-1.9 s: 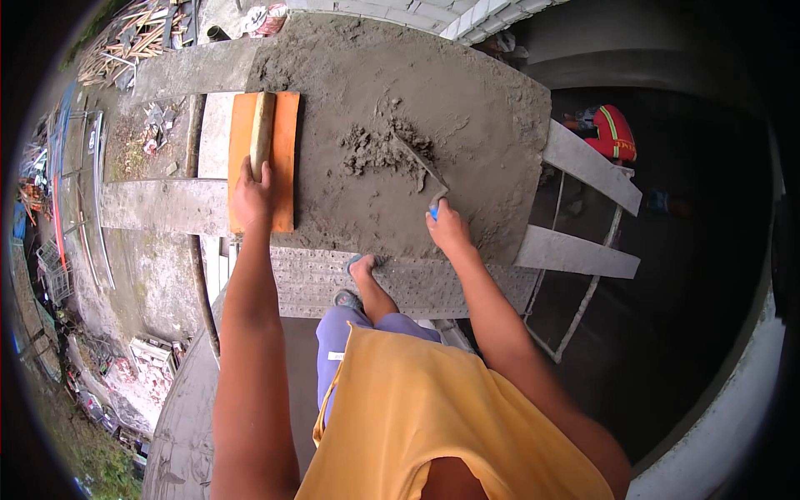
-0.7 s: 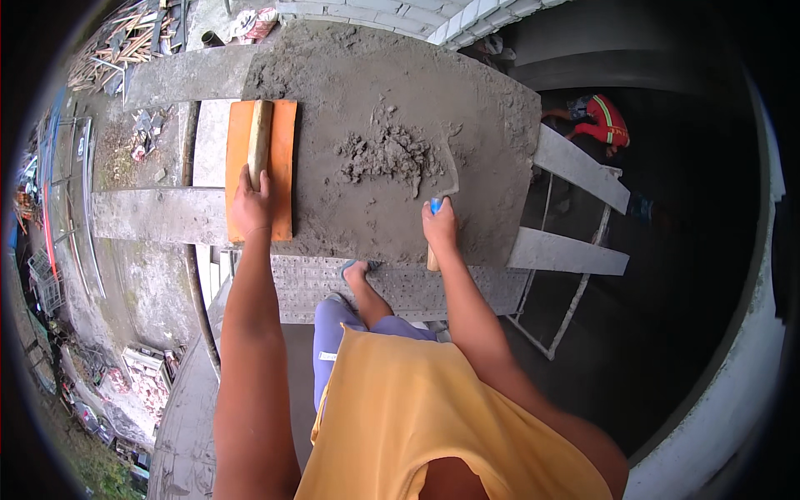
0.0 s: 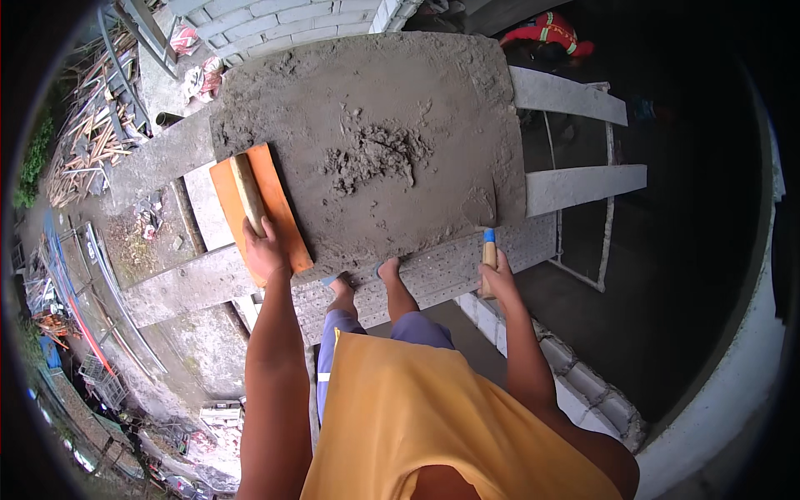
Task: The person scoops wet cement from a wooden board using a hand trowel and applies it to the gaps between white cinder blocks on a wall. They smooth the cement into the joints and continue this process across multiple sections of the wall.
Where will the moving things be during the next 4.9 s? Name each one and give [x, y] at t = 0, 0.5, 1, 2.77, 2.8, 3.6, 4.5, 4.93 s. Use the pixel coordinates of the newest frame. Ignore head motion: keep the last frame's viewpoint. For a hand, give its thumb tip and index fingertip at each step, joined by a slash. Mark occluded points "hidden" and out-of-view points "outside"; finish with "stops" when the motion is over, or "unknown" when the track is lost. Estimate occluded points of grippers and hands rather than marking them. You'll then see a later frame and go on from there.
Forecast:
hand trowel with blue-collared wooden handle: [489, 229] [509, 196] [512, 187] [506, 204] [505, 203] hidden [497, 216] [510, 214]
right hand: [481, 262]/[484, 251] [531, 187]/[541, 193] [538, 177]/[547, 175] [521, 203]/[535, 212] [521, 202]/[534, 212] [511, 185]/[508, 189] [508, 178]/[511, 190] [531, 192]/[535, 204]

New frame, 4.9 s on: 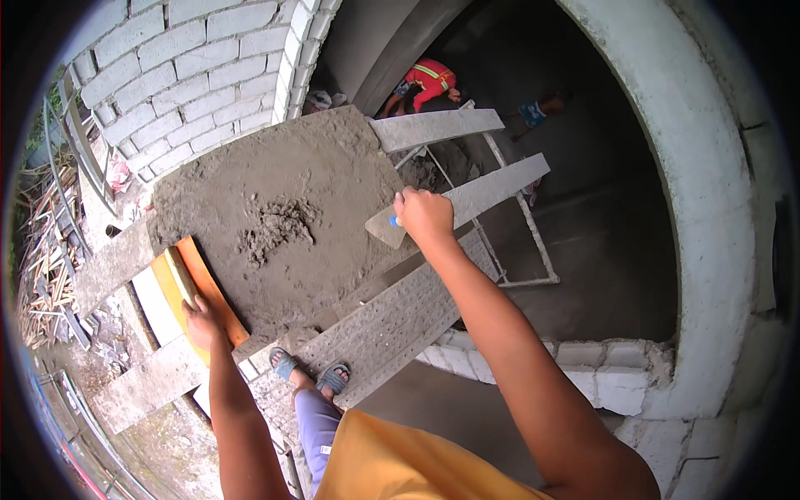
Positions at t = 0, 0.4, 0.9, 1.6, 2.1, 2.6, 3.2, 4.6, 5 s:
hand trowel with blue-collared wooden handle: [392, 224] [393, 224] [391, 222] [390, 220] [395, 220] [392, 219] [387, 218] [364, 273] [356, 238]
right hand: [400, 196]/[411, 205] [402, 199]/[413, 207] [395, 196]/[406, 205] [396, 193]/[407, 201] [406, 194]/[417, 203] [400, 195]/[412, 204] [397, 195]/[408, 201] [361, 300]/[372, 297] [352, 261]/[360, 261]

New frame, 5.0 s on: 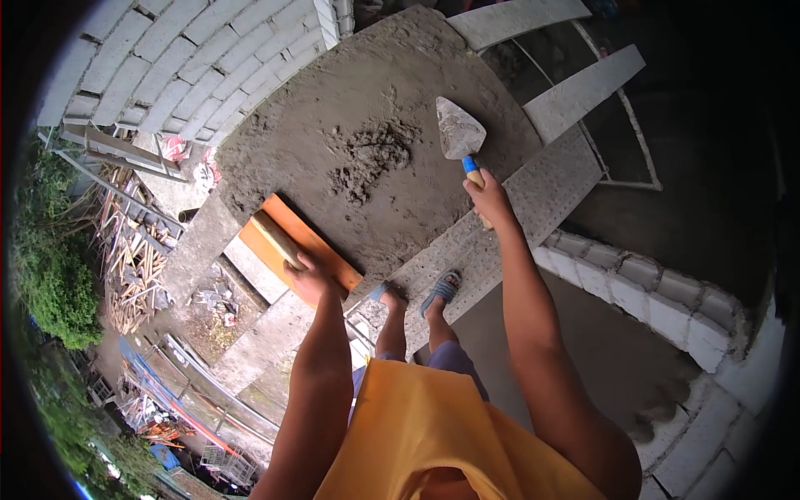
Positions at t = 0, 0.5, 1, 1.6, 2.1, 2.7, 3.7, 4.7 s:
hand trowel with blue-collared wooden handle: [466, 155] [423, 183] [411, 188] [392, 232] [384, 186] [431, 167] [456, 138] [444, 159]
right hand: [465, 183]/[473, 179] [437, 217]/[442, 191] [425, 219]/[433, 197] [404, 259]/[408, 260] [394, 205]/[399, 207] [436, 191]/[441, 167] [466, 161]/[473, 144] [453, 183]/[459, 170]

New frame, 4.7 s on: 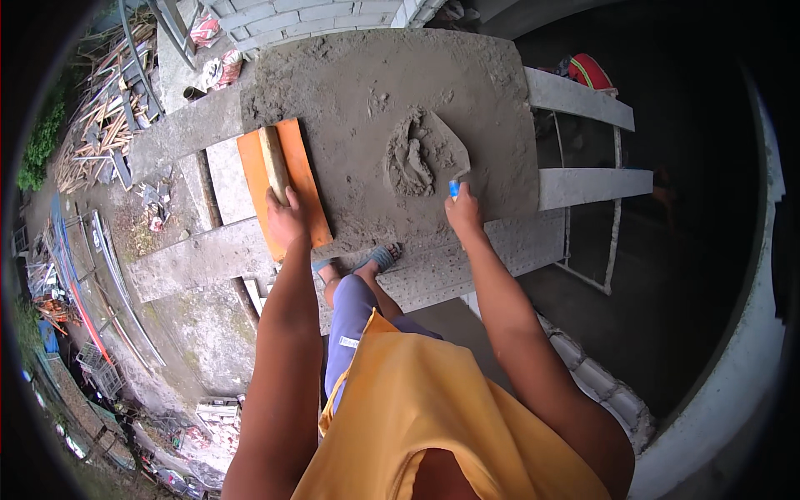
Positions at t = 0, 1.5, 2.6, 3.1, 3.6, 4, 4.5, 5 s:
orange plastering float with wooden handle: [284, 189] [283, 188] [284, 188] [286, 187] [285, 187] [281, 189] [287, 183] [278, 207]
hand trowel with blue-collared wooden handle: [455, 175] [410, 245] [456, 150] [452, 170] [457, 67] [461, 120] [465, 207] [342, 244]
left hand: [289, 188]/[270, 189] [289, 188]/[269, 190] [289, 188]/[271, 190] [291, 185]/[272, 186] [291, 189]/[272, 190] [285, 192]/[269, 194] [292, 189]/[270, 188] [285, 222]/[267, 198]
right hand: [451, 199]/[462, 191] [397, 264]/[401, 268] [461, 162]/[474, 161] [454, 180]/[467, 185] [469, 86]/[476, 77] [476, 133]/[477, 122] [449, 221]/[461, 220] [335, 262]/[340, 256]

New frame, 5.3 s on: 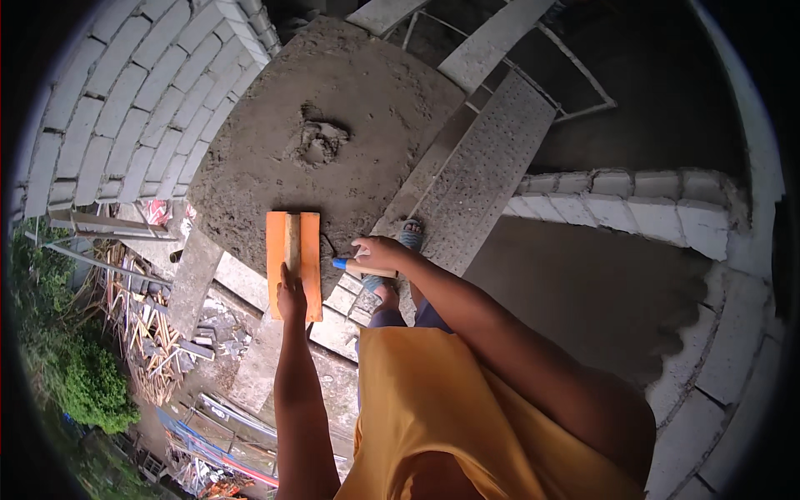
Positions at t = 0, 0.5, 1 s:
left hand: [298, 278]/[282, 263] [310, 284]/[290, 264] [342, 262]/[317, 238]
right hand: [356, 260]/[354, 243] [512, 330]/[515, 325] [531, 289]/[528, 286]

